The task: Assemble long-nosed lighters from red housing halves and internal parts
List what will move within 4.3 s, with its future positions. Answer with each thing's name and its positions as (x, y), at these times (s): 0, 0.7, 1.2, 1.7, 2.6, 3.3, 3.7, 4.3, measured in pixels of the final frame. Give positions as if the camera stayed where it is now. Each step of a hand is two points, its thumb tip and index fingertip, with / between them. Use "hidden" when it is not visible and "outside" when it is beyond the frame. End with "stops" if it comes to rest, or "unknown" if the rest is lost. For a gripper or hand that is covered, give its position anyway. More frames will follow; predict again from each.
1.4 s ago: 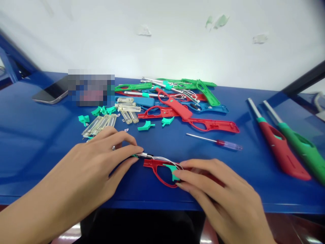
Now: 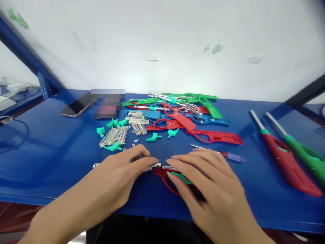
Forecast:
red housing half with green trigger: (175, 182) (173, 186) (174, 187) (175, 185) (174, 185) (174, 188) stops
metal nozzle tube with green collar and wires: (153, 165) (142, 170) (155, 169) (158, 167) (137, 165) (137, 164) (136, 166) (138, 168)
left hand: (130, 169)/(159, 168) (150, 175)/(162, 166) (144, 174)/(162, 166) (150, 170)/(163, 164) (153, 171)/(165, 168) (147, 172)/(163, 169) (148, 173)/(164, 168) (143, 172)/(162, 172)
right hand: (174, 173)/(168, 168) (171, 170)/(163, 173) (174, 170)/(163, 172) (173, 171)/(165, 173) (177, 171)/(166, 174) (175, 173)/(166, 176) (177, 174)/(166, 177) (177, 176)/(165, 179)

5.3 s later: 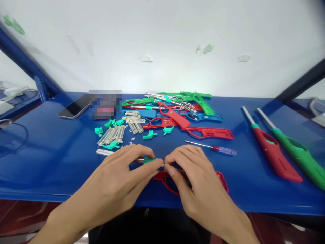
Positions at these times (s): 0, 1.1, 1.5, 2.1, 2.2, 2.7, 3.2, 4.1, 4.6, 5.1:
red housing half with green trigger: (172, 184) (176, 186) (178, 185) (180, 187) (179, 185) (181, 186) (182, 186) (182, 184) (184, 184) (189, 182)
metal nozzle tube with green collar and wires: (138, 160) (126, 178) (127, 178) (129, 181) (131, 178) (129, 176) (131, 177) (129, 177) (130, 177) (134, 175)
left hand: (141, 167)/(161, 164) (140, 181)/(155, 178) (139, 181)/(154, 176) (136, 181)/(158, 178) (132, 181)/(157, 177) (138, 180)/(156, 180) (147, 183)/(158, 180) (145, 177)/(155, 176) (148, 177)/(153, 183) (149, 179)/(157, 180)
right hand: (170, 165)/(166, 174) (158, 193)/(158, 182) (158, 192)/(159, 179) (162, 192)/(158, 179) (162, 191)/(157, 180) (163, 188)/(156, 181) (165, 187)/(157, 178) (165, 187)/(156, 176) (165, 186)/(157, 180) (175, 186)/(174, 166)

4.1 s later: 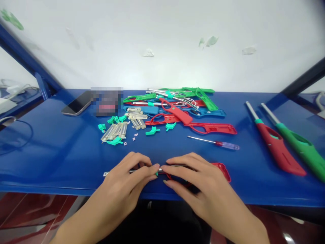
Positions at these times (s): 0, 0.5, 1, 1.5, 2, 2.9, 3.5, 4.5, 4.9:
red housing half with green trigger: (185, 178) (187, 179) (192, 177) (201, 177) (197, 176) (196, 177) (197, 177) (199, 174) (197, 174)
metal nozzle tube with green collar and wires: (133, 171) (134, 172) (138, 170) (120, 168) (145, 169) (145, 170) (145, 169) (139, 162) (139, 162)
left hand: (149, 171)/(159, 171) (152, 172)/(157, 177) (153, 173)/(161, 174) (165, 167)/(177, 162) (157, 167)/(184, 170) (160, 167)/(183, 170) (160, 169)/(179, 171) (138, 141)/(143, 139) (110, 129)/(108, 111)
right hand: (169, 181)/(160, 171) (169, 180)/(161, 174) (179, 180)/(178, 161) (194, 179)/(190, 159) (193, 179)/(186, 169) (194, 178)/(189, 174) (195, 176)/(191, 171) (202, 172)/(199, 168) (212, 172)/(208, 158)

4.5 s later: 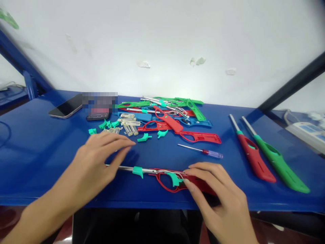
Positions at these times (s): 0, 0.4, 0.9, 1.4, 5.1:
red housing half with green trigger: (187, 182) (183, 187) stops
left hand: (130, 149)/(135, 146) (102, 135)/(102, 117) (114, 140)/(118, 135) (114, 138)/(119, 137) (112, 145)/(117, 150)
right hand: (190, 180)/(187, 176) (198, 180)/(195, 166) (196, 177)/(194, 165) (194, 177)/(192, 169) unknown

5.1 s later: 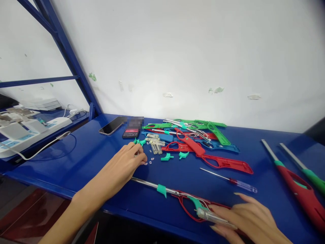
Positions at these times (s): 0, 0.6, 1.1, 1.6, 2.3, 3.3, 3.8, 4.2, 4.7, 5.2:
clear gas tank: hidden hidden (221, 206) (216, 184) (208, 200) (204, 201) (194, 198) (192, 186) (208, 181) (208, 182)
small square metal clip: (146, 163) (147, 164) (153, 159) (175, 179) (184, 190) (186, 193) (182, 192) (174, 160) (174, 160) (175, 157)
left hand: (141, 159)/(144, 164) (146, 160)/(146, 167) (153, 158)/(150, 161) (178, 174)/(171, 181) (189, 186)/(170, 189) (188, 184)/(174, 187) (184, 178)/(171, 180) (172, 167)/(156, 167) (170, 158)/(175, 160) (172, 154)/(172, 159)

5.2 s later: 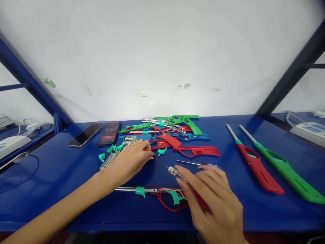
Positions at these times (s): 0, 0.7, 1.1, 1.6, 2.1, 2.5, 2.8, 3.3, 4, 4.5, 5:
clear gas tank: (178, 175) (176, 178) (168, 188) (169, 190) (169, 190) (166, 195) (162, 193) (161, 193) (168, 187) (220, 188) (207, 185)
small square metal clip: (153, 157) (156, 173) (156, 186) (158, 186) (158, 188) (153, 191) (151, 190) (149, 191) (157, 185) (211, 176) (197, 174)
left hand: (151, 155)/(152, 159) (159, 165)/(157, 174) (163, 180)/(158, 192) (163, 183)/(158, 196) (158, 179)/(158, 199) (156, 177)/(153, 201) (155, 174)/(151, 196) (152, 175)/(148, 198) (151, 174)/(145, 196) (179, 187)/(185, 190) (166, 191)/(177, 195)
right hand: (185, 180)/(178, 170) (183, 182)/(174, 173) (178, 188)/(168, 183) (179, 187)/(169, 184) (180, 185)/(168, 181) (178, 188)/(165, 183) (174, 190)/(163, 182) (175, 189)/(163, 184) (180, 185)/(170, 178) (214, 189)/(211, 185) (206, 188)/(201, 180)

